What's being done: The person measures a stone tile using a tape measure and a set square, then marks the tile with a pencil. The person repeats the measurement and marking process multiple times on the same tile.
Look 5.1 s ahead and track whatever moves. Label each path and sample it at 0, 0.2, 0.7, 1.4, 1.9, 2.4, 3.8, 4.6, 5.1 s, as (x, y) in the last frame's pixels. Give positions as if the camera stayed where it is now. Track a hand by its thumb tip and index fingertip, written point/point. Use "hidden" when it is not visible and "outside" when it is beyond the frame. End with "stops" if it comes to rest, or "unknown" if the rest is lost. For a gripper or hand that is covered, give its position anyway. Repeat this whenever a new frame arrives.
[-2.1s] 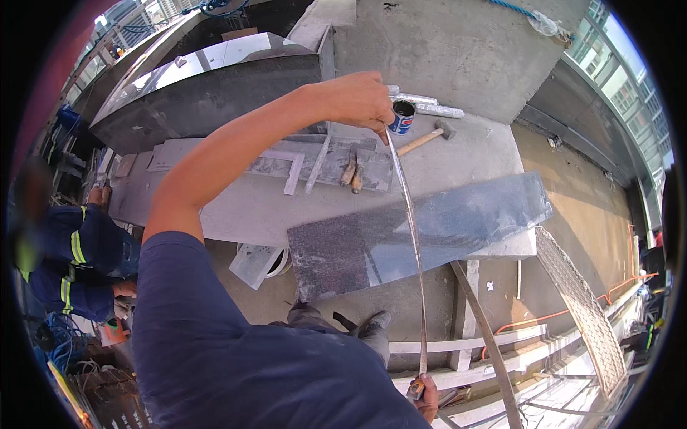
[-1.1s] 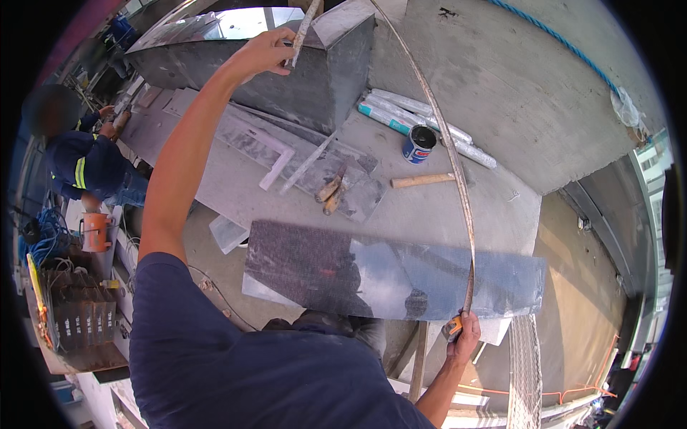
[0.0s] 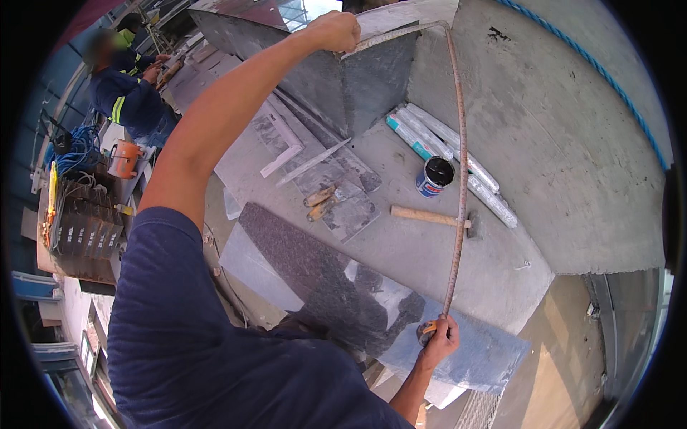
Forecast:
orange and grey tape measure: (427, 332) (432, 332) (438, 334) (457, 322) (467, 315) (479, 310) (492, 342) (313, 320) (313, 305)
left hand: (345, 46)/(351, 41) (341, 47)/(347, 42) (344, 48)/(346, 42) (340, 44)/(341, 39) (336, 45)/(337, 40) (330, 44)/(330, 38) unknown
right hand: (443, 318)/(442, 316) (445, 317)/(444, 315) (448, 321)/(447, 319) (463, 310)/(464, 306) (471, 302)/(474, 298) (480, 302)/(485, 296) (507, 329)/(507, 328) (307, 316)/(313, 312) (307, 300)/(314, 300)

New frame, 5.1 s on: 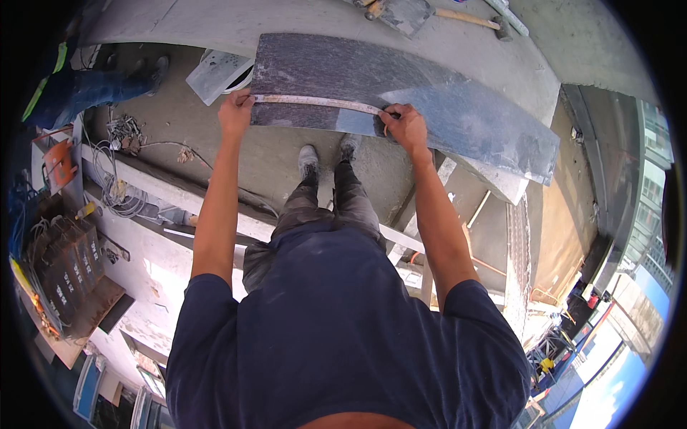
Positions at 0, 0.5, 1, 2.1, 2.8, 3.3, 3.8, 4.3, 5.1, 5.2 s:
orange and grey tape measure: (391, 117) (397, 116) (396, 121) (397, 133) (397, 133) (409, 130) stops
left hand: (252, 97)/(246, 91) (247, 101)/(244, 96) (245, 112)/(242, 109) (244, 123)/(238, 117) (386, 143)/(391, 119) (404, 155)/(406, 120) (407, 149)/(408, 122) (413, 147)/(415, 127) (401, 153)/(403, 118) (404, 153)/(407, 117)
right hand: (382, 113)/(387, 111) (387, 114)/(394, 113) (389, 122)/(395, 121) (387, 135)/(394, 134) (391, 131)/(398, 131) (413, 125)/(410, 120) outside unknown

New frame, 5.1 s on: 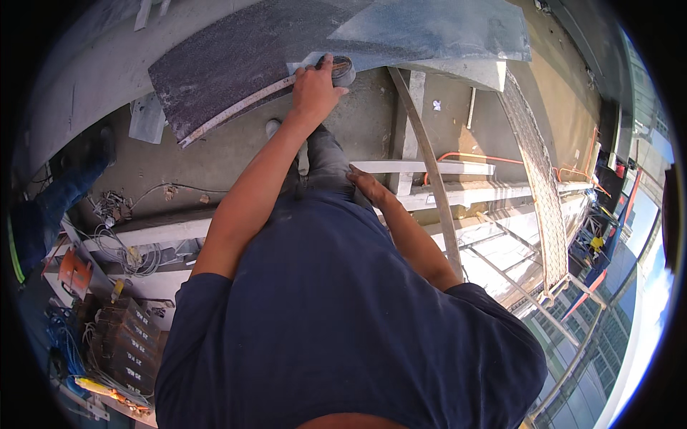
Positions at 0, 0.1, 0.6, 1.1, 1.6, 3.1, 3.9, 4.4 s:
orange and grey tape measure: (340, 71) (343, 68) (334, 71) (328, 64) (335, 64) (338, 64) (329, 62) (330, 64)
left hand: (344, 92)/(329, 56) (347, 90)/(332, 53) (327, 83)/(322, 52) (283, 169)/(278, 150) (293, 189)/(274, 182) (373, 178)/(374, 171) (285, 194)/(274, 194) (243, 219)/(255, 217)
right hand: (345, 173)/(350, 165) (344, 172)/(347, 162) (337, 86)/(334, 51) (324, 70)/(327, 64) (328, 68)/(332, 62) (336, 68)/(341, 62) (327, 69)/(332, 64) (325, 68)/(328, 63)

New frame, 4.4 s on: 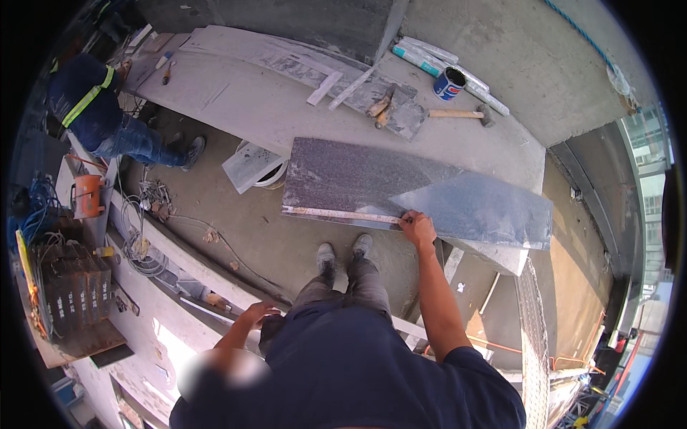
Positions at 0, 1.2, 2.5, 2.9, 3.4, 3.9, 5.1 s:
orange and grey tape measure: (406, 220) (410, 219) hidden hidden (423, 243) (416, 235) (421, 223)
left hand: (278, 300)/(285, 305) (297, 319)/(297, 323) (260, 214)/(260, 217) (149, 81)/(131, 86) (155, 55)/(146, 58) (177, 68)/(176, 63) (391, 211)/(387, 207)
right hand: (402, 221)/(405, 218) (400, 216)/(403, 212) (400, 222)/(400, 221) (403, 222)/(405, 224) (415, 242)/(419, 246) (405, 231)/(410, 233) (390, 203)/(393, 208)

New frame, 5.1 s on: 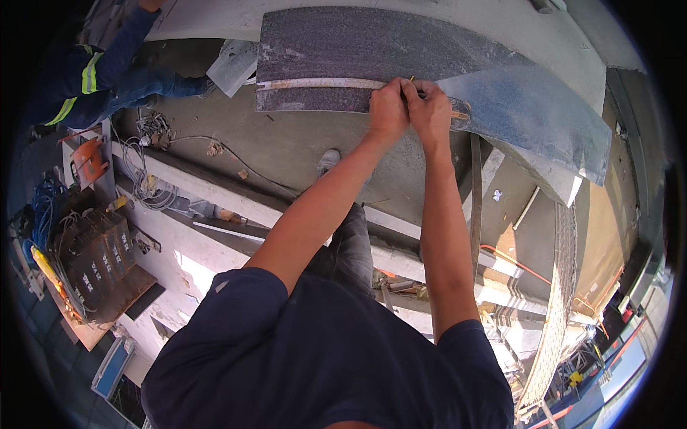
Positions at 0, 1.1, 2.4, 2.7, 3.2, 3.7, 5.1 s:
orange and grey tape measure: (457, 114) (445, 108) (446, 138) (439, 139) (403, 129) (383, 118) (443, 162)
black pencil: (410, 83) (454, 109) hidden hidden (414, 154) (411, 156) (470, 138)
left hand: (414, 94)/(406, 88) (288, 83)/(281, 75) (385, 105)/(384, 101) (386, 106)/(383, 101) stops
right hand: (410, 82)/(415, 89) (438, 103)/(452, 94) (429, 131)/(465, 126) (420, 130)/(458, 133) (401, 141)/(422, 134) (442, 169)/(418, 157) (449, 148)/(459, 146)

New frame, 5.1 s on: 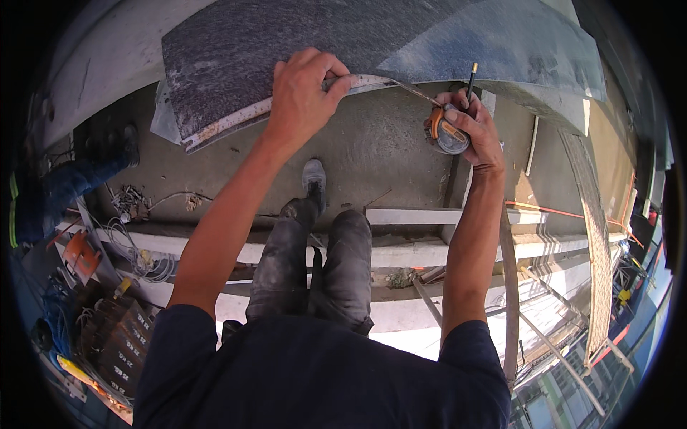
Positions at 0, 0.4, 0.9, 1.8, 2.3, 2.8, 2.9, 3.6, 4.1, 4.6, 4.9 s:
orange and grey tape measure: (448, 131) (463, 96) (463, 87) (464, 90) (457, 93) (461, 80) (461, 77) stops
black pencil: (470, 88) (498, 84) (493, 102) (484, 111) (490, 117) (496, 100) (499, 92) (413, 145) (403, 126) stops
left hand: (352, 83)/(342, 80) (385, 71)/(386, 61) (419, 66)/(416, 58) (426, 64)/(417, 50) (435, 75)/(429, 60) (436, 68)/(437, 55) (437, 62)/(435, 50) stops
right hand: (449, 110)/(459, 104) (475, 78)/(486, 88) (479, 78)/(481, 80) (490, 89)/(479, 84) (475, 94)/(483, 105) (480, 82)/(483, 77) (480, 73)/(480, 75) (406, 130)/(396, 112) (369, 103)/(376, 90) (366, 103)/(372, 97) (367, 102)/(374, 99)

